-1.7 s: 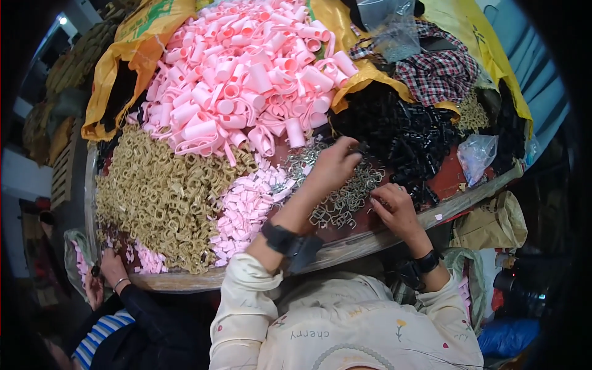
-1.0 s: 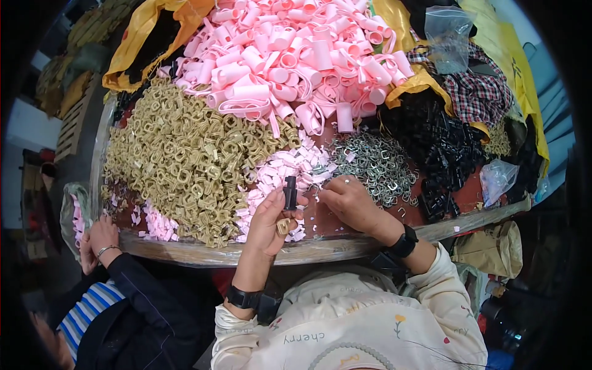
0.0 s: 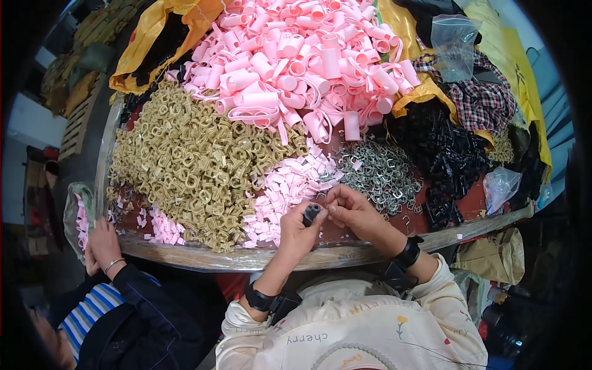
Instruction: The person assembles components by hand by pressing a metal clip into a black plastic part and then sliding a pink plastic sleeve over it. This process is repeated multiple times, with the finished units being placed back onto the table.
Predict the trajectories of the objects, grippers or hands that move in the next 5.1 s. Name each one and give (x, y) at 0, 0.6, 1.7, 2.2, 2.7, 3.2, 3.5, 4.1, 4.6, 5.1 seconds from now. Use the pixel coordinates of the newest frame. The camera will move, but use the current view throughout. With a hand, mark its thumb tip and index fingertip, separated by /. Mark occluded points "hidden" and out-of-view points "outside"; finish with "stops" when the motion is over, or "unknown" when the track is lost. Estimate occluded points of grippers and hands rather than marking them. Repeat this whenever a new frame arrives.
black plastic part: (311, 214) (300, 210) (327, 209) (329, 215) (328, 217) (329, 203) (327, 195) (323, 197) (314, 195) (316, 197)
metal clip: hidden hidden hidden hidden hidden hidden (365, 192) (338, 201) (329, 192) (329, 194)
left hand: (326, 213)/(323, 212) (318, 207)/(317, 209) (318, 213)/(327, 204) (320, 219)/(329, 211) (327, 225)/(334, 216) (322, 212)/(330, 204) (320, 205)/(328, 195) (317, 208)/(328, 198) (306, 207)/(316, 194) (308, 207)/(316, 193)
right hand: (331, 209)/(329, 204) (329, 211)/(329, 206) (338, 224)/(336, 216) (337, 230)/(337, 222) (337, 226)/(343, 223) (380, 182)/(382, 181) (369, 184)/(369, 190) (346, 197)/(346, 198) (336, 195)/(335, 196) (336, 196)/(334, 199)

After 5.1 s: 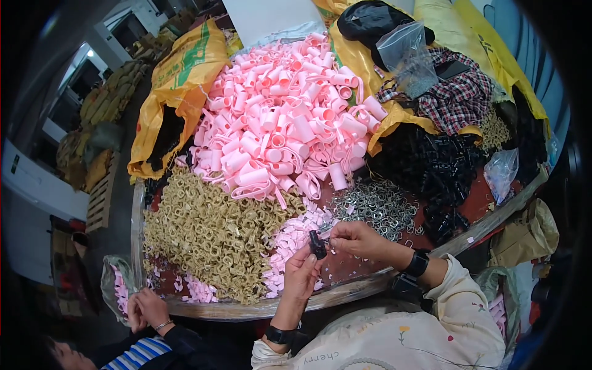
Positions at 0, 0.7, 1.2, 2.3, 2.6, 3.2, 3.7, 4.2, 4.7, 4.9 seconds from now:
black plastic part: (317, 245) (320, 245) (305, 240) (308, 250) (313, 247) (311, 239) (319, 243) (323, 253) (296, 237) (298, 235)
tan plastic ring: hidden hidden hidden (326, 248) (325, 249) (327, 250) (320, 248) (327, 255) (308, 245) (301, 242)
left hand: (312, 255)/(318, 242) (313, 255)/(321, 246) (307, 249)/(311, 243) (306, 260)/(308, 249) (311, 257)/(316, 245) (309, 250)/(314, 238) (315, 256)/(317, 243) (316, 256)/(322, 248) (304, 246)/(298, 237) (302, 244)/(302, 238)
right hand: (333, 241)/(333, 244) (331, 251)/(331, 248) (342, 245)/(343, 238) (333, 245)/(331, 248) (332, 247)/(330, 251) (332, 247)/(332, 242) (326, 243)/(327, 242) (328, 247)/(330, 244) (332, 231)/(331, 226) (335, 235)/(332, 230)

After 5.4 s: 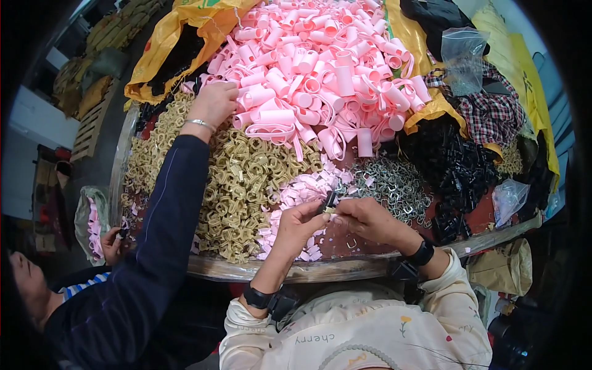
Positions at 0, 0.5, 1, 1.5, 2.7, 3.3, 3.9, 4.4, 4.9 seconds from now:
black plastic part: (329, 202) (331, 207) (340, 192) (336, 176) (346, 223) (363, 233) hidden hidden hidden
pink plastic sleeve: (364, 142) (364, 142) (364, 142) (358, 155) (364, 226) (381, 242) (423, 257) (420, 284) (452, 274)
tan plastic ring: (327, 212) (332, 207) (337, 201) (330, 184) hidden hidden hidden hidden hidden
small pink plastic tab: hidden (335, 209) (336, 200) (329, 183) hidden hidden hidden hidden hidden
left hand: (325, 214)/(325, 202) (328, 215)/(333, 208) (336, 205)/(340, 199) (328, 184)/(329, 177) (347, 222)/(351, 215) (367, 240)/(368, 214) (410, 258)/(410, 229) (437, 245)/(440, 211) (438, 236)/(440, 216)
right hand: (338, 222)/(341, 219) (341, 215)/(338, 202) (362, 196)/(356, 183) (363, 164)/(355, 142) (362, 237)/(353, 211) (371, 269)/(362, 223) (408, 278)/(413, 247) (398, 312)/(403, 275) (437, 290)/(442, 271)

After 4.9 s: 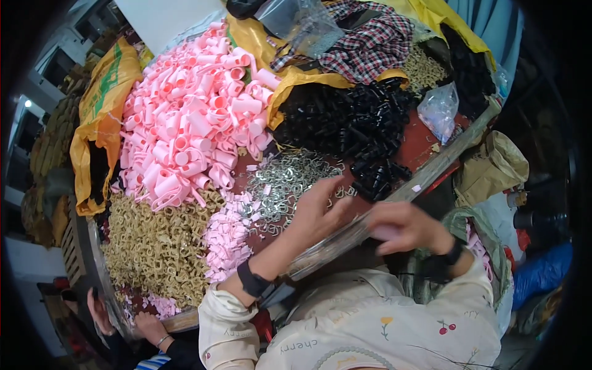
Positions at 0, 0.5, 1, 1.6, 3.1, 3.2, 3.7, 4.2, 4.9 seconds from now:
black plastic part: hidden hidden (248, 193) (231, 241) (250, 246) (252, 248) (258, 248) (254, 240) (256, 221)
metal clip: hidden hidden hidden (255, 230) (251, 246) hidden hidden hidden hidden
left hand: (349, 202)/(346, 180) (366, 172)/(361, 160) (253, 205)/(250, 193) (230, 247)/(230, 236) (244, 249)/(254, 236) (245, 250)/(255, 237) (257, 255)/(266, 242) (249, 248)/(257, 237) (253, 230)/(257, 220)
right hand: (380, 254)/(377, 232) (456, 241)/(463, 228) (310, 216)/(308, 213) (271, 239)/(267, 237) (262, 248)/(255, 244) (263, 249)/(257, 246) (269, 256)/(262, 252) (296, 198)/(292, 193) (280, 206)/(284, 207)

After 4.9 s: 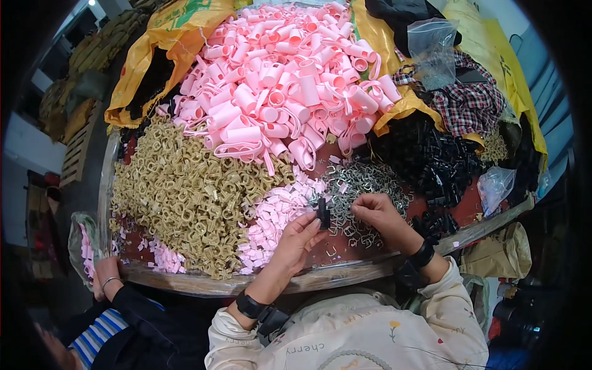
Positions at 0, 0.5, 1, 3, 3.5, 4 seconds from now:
black plastic part: (323, 214) (321, 217) (319, 225) (312, 231) (310, 227) (311, 234)
metal clip: (352, 209) (333, 225) (330, 226) (321, 222) hidden hidden
left hand: (317, 222)/(323, 213) (313, 226)/(324, 217) (309, 232)/(321, 224) (309, 243)/(310, 225) (301, 237)/(311, 228) (305, 244)/(312, 235)
right hand: (353, 210)/(354, 213) (336, 226)/(337, 229) (333, 227)/(334, 231) (324, 225)/(325, 230) (319, 235)/(322, 229) (324, 254)/(323, 244)

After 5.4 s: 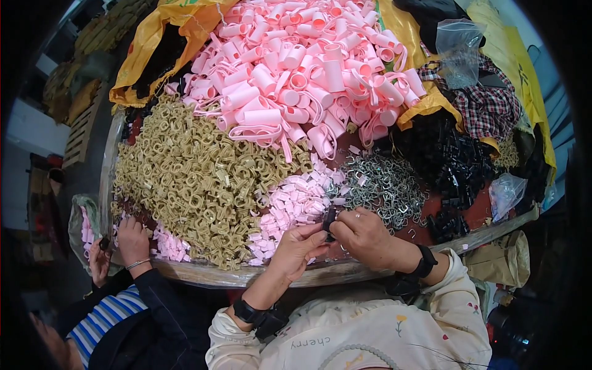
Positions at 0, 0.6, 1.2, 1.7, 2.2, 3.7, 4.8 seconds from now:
black plastic part: (329, 223) (304, 211) (308, 202) (316, 207) (319, 211) (330, 204) (296, 176)
tan plastic ring: hidden hidden (321, 204) (330, 211) (319, 218) hidden (291, 184)
small pink plastic tab: hidden hidden hidden hidden hidden (325, 202) (290, 183)
left hand: (320, 233)/(325, 225) (296, 221)/(303, 212) (300, 212)/(307, 204) (311, 221)/(311, 206) (314, 227)/(314, 213) (319, 218)/(328, 213) (289, 183)/(288, 175)
right hand: (339, 243)/(338, 232) (319, 192)/(318, 182) (325, 200)/(320, 198) (338, 209)/(337, 208) (326, 217)/(325, 214) (334, 222)/(332, 210) (318, 108)/(325, 95)

